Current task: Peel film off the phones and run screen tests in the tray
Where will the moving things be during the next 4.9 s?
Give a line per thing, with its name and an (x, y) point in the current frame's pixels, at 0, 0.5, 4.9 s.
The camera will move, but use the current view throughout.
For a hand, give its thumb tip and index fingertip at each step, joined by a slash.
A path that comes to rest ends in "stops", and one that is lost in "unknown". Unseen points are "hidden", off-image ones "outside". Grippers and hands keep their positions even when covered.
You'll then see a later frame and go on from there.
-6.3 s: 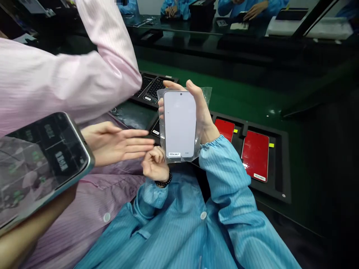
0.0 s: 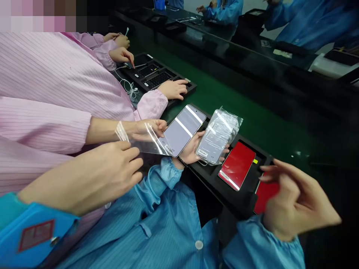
white-screen phone in clear film: (217, 137) (218, 139) (216, 147)
left hand: (204, 132)/(229, 137) (212, 140)/(224, 131) (213, 144)/(221, 140)
right hand: (275, 165)/(269, 156) (206, 154)/(215, 154) unknown

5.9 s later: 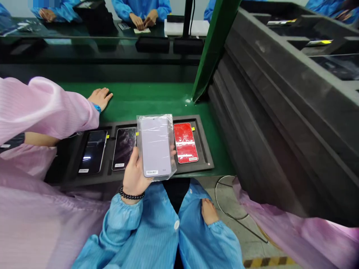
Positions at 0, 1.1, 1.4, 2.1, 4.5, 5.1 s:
white-screen phone in clear film: (156, 146) (172, 151) (175, 152) (173, 152) (146, 144) (146, 144)
left hand: (137, 145)/(159, 139) (157, 153)/(175, 147) (157, 152)/(180, 147) (152, 151)/(169, 144) (139, 217)/(138, 214) (196, 213)/(196, 211)

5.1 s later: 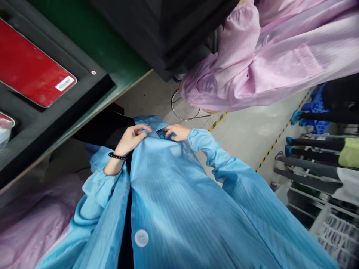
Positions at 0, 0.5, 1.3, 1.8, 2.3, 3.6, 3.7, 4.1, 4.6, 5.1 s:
yellow sticker backing sheet: hidden hidden hidden hidden hidden (43, 175) (40, 177) (38, 177) (25, 179) (41, 178)
left hand: (150, 135)/(152, 134) (142, 132)/(139, 122) (79, 198)/(79, 197) (98, 177)/(100, 178) unknown
right hand: (173, 138)/(165, 140) (165, 134)/(161, 135) (106, 182)/(108, 185) (95, 178)/(101, 179) (99, 177)/(106, 180) (31, 184)/(73, 187) (44, 176)/(78, 181) (51, 164)/(38, 148) (54, 157)/(31, 141) (57, 153)/(41, 165)

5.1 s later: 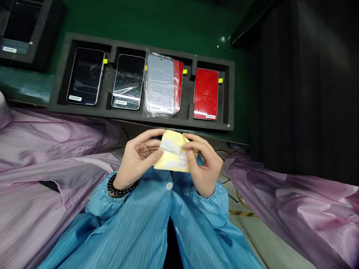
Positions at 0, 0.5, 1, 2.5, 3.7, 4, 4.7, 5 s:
yellow sticker backing sheet: (173, 152) (172, 153) (173, 146) (170, 145) hidden hidden hidden hidden
small white sticker: hidden hidden hidden (170, 150) (182, 143) (175, 142) (166, 138) (179, 139)
left hand: (168, 154)/(168, 135) (168, 149)/(156, 123) (169, 146)/(160, 127) (166, 147)/(171, 148) (146, 153)/(145, 149) (155, 150)/(160, 157) (160, 134)/(161, 142) (148, 113)/(146, 123)
right hand: (189, 149)/(182, 149) (180, 148)/(177, 147) (187, 144)/(180, 141) (177, 148)/(173, 148) (186, 143)/(183, 144) (182, 141)/(177, 142) (176, 136)/(174, 135) (183, 136)/(183, 143)

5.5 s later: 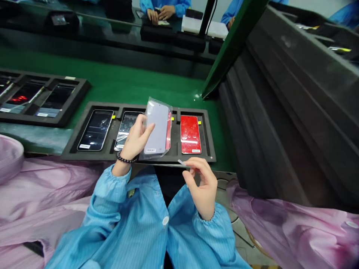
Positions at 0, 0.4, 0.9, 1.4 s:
white-screen phone in clear film: (156, 128) (169, 177) (167, 179) (167, 181)
small white sticker: (182, 162) (213, 132) (178, 161) hidden
left hand: (155, 124)/(151, 124) (163, 166)/(165, 154) (161, 175)/(163, 167) (160, 175)/(163, 166)
right hand: (185, 170)/(183, 164) (187, 156)/(212, 135) (180, 159)/(182, 163) (175, 159)/(180, 151)

